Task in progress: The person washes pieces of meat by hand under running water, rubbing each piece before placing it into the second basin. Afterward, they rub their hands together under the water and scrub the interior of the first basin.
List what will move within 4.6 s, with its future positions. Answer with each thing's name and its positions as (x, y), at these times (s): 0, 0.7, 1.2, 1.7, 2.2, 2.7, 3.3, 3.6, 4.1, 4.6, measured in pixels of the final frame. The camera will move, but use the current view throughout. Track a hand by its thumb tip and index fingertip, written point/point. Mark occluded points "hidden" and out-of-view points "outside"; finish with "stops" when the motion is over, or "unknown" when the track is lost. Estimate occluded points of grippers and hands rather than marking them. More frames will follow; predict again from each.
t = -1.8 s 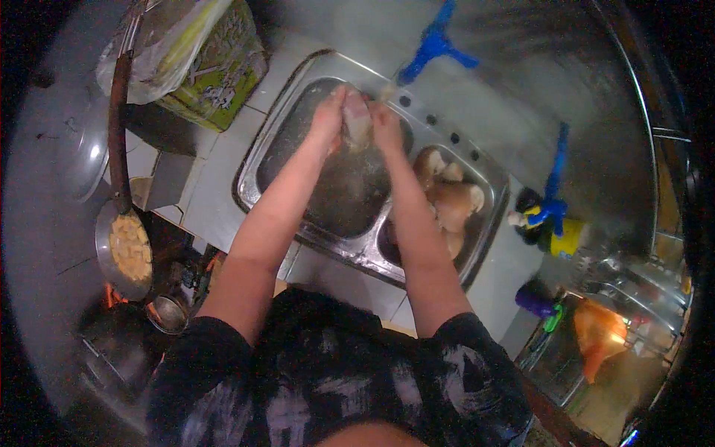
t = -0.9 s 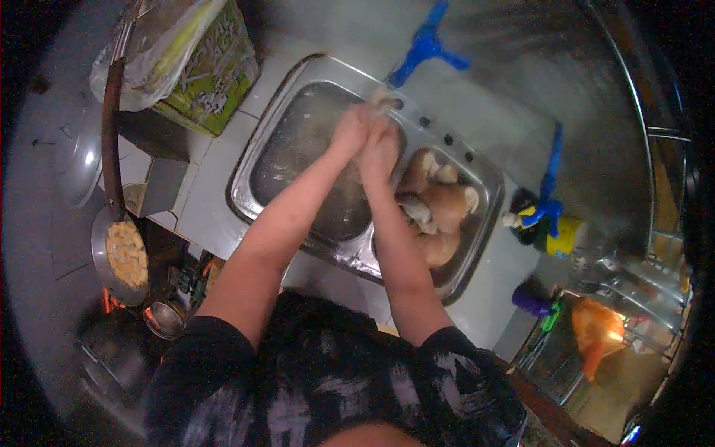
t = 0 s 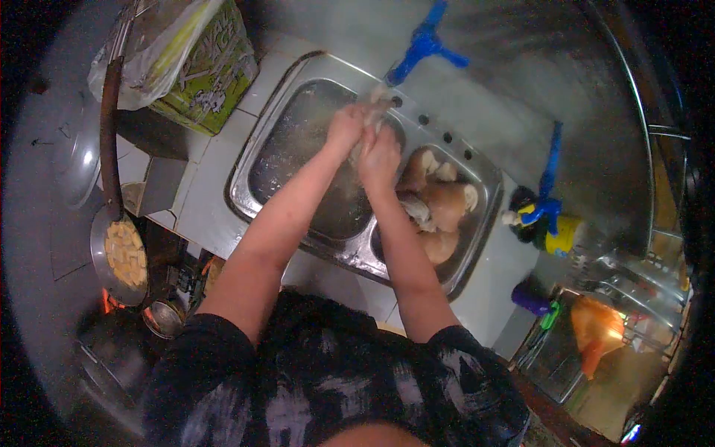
pale elongated piece of meat: (366, 132) (337, 139) (354, 164) (432, 196) stops
small pinkish piece of meat: hidden hidden hidden hidden hidden (347, 161) (371, 117) (358, 123) stops
left hand: (360, 104)/(368, 107) (318, 97)/(330, 108) (354, 116)/(362, 120) (322, 121)/(331, 124) (274, 170)/(277, 174) (343, 159)/(338, 147) (373, 99)/(370, 105) (358, 106)/(355, 109) (347, 109)/(346, 109) (355, 103)/(347, 106)
right hand: (368, 125)/(378, 127) (333, 113)/(348, 97) (349, 184)/(367, 149) (420, 193)/(427, 181) (337, 183)/(345, 175) (364, 144)/(350, 148) (372, 112)/(381, 115) (359, 117)/(363, 120) (360, 125)/(363, 127) (357, 116)/(366, 116)

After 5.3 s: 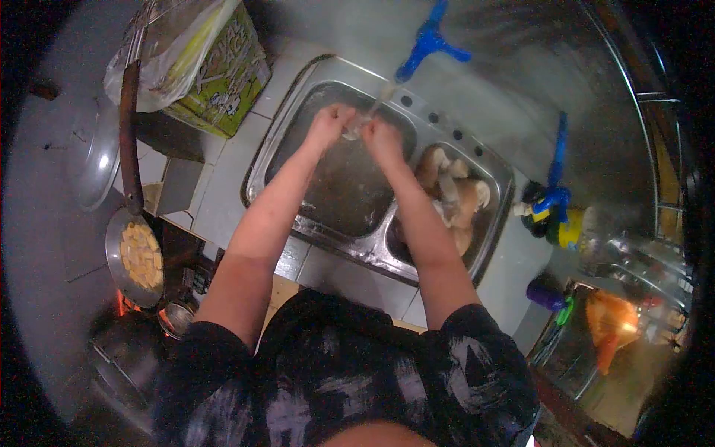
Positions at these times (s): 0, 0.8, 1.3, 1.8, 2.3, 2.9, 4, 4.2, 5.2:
small pinkish piece of meat: (355, 126) (364, 114) (361, 115) (364, 112) (359, 112) (364, 113) (369, 113) (368, 115) (360, 115)
left hand: (353, 109)/(350, 111) (364, 96)/(361, 98) (358, 92)/(357, 95) (360, 91)/(359, 95) (353, 88)/(354, 94) (362, 93)/(359, 97) (366, 92)/(366, 96) (366, 95)/(367, 98) (358, 103)/(353, 105)
right hand: (366, 124)/(370, 124) (369, 118)/(371, 117) (376, 118)/(380, 119) (378, 110)/(383, 110) (382, 113)/(387, 118) (374, 116)/(379, 116) (374, 108)/(372, 112) (376, 106)/(373, 108) (366, 115)/(366, 117)

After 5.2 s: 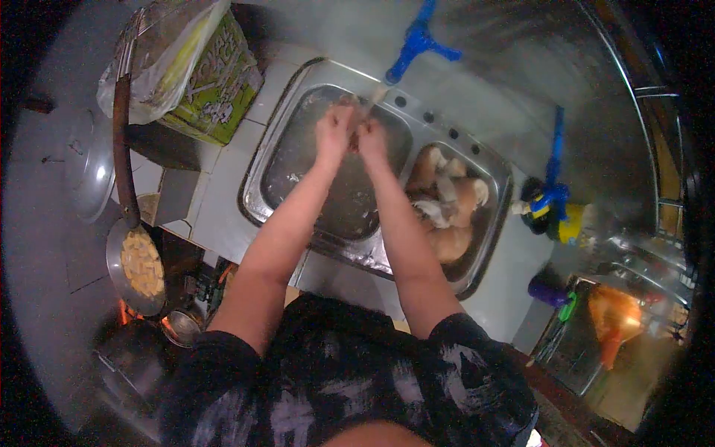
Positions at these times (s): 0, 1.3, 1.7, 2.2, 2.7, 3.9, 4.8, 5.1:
small pinkish piece of meat: (352, 118) (351, 117) (349, 122) (340, 124) (354, 119) (347, 135) (372, 127) (368, 130)
left hand: (349, 107)/(345, 109) (342, 104)/(342, 105) (340, 106)/(340, 108) (325, 107)/(330, 108) (337, 87)/(341, 92) (337, 109)/(338, 113) (376, 112)/(367, 115) (368, 117)/(366, 123)
right hand: (359, 118)/(359, 120) (360, 121)/(364, 125) (363, 125)/(366, 130) (365, 129)/(368, 133) (367, 116)/(364, 110) (364, 116)/(365, 120) (388, 117)/(376, 114) (377, 121)/(382, 115)

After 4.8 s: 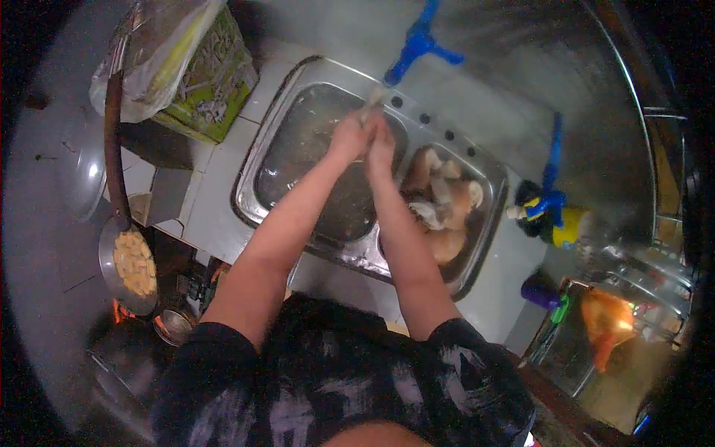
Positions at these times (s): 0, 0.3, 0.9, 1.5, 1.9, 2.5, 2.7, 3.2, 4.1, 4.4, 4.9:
small pinkish piece of meat: (368, 127) (364, 130) (363, 137) (348, 140) (426, 188) (416, 197) stops
ragged pink and white piece of meat: hidden hidden hidden hidden hidden hidden hidden (316, 172) (366, 133) (364, 129) (356, 127)
left hand: (373, 113)/(363, 116) (364, 119)/(362, 124) (354, 113)/(353, 116) (351, 116)/(348, 116) (333, 129)/(334, 126) (283, 177)/(280, 169) (287, 182)/(282, 172) (305, 179)/(299, 170) (364, 112)/(370, 110) (359, 103)/(366, 105) (351, 101)/(357, 103)
right hand: (384, 118)/(372, 115) (374, 122)/(378, 117) (381, 113)/(371, 117) (358, 116)/(361, 118) (405, 164)/(412, 166) (316, 164)/(332, 164) (314, 159)/(329, 150) (322, 173)/(331, 161) (369, 123)/(376, 117) (382, 134)/(386, 129) (365, 114)/(368, 117)

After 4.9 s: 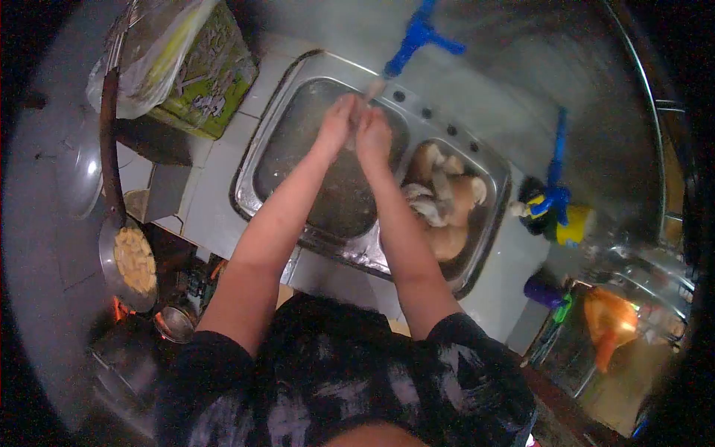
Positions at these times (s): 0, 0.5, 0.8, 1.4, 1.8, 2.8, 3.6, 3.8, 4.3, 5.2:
ragged pink and white piece of meat: (356, 121) (354, 115) (352, 114) (348, 114) (343, 126) (341, 116) (349, 107) (349, 105) (346, 112) (339, 132)
left hand: (351, 94)/(357, 96) (346, 93)/(353, 94) (344, 92)/(349, 90) (334, 86)/(345, 86) (329, 90)/(341, 93) (323, 84)/(337, 92) (336, 77)/(347, 82) (336, 76)/(349, 78) (356, 99)/(339, 87) (330, 98)/(325, 102)
right hand: (366, 107)/(368, 110) (365, 108)/(364, 111) (356, 107)/(358, 108) (365, 113)/(373, 111) (355, 111)/(358, 107) (364, 109)/(366, 114) (358, 114)/(359, 118) (360, 124)/(361, 133) (352, 111)/(343, 112) (349, 112)/(350, 115)

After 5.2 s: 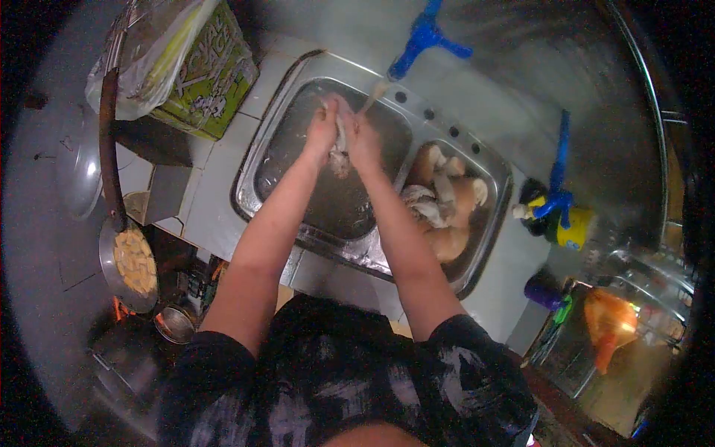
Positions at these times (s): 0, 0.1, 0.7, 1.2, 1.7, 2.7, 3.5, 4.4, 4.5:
ragged pink and white piece of meat: (341, 134) (341, 137) (332, 140) (343, 134) (369, 129) stops
left hand: (332, 100)/(327, 104) (331, 101)/(325, 105) (320, 101)/(327, 110) (340, 94)/(336, 104) (367, 108)/(360, 115) (359, 114)/(359, 117) (354, 106)/(357, 116) (359, 94)/(361, 102) (352, 93)/(357, 101)
right hand: (352, 114)/(352, 117) (351, 115)/(350, 118) (346, 119)/(348, 118) (364, 111)/(368, 111) (384, 112)/(376, 114) (379, 121)/(375, 126) (385, 112)/(370, 121) (392, 114)/(382, 117) (389, 112)/(383, 111)

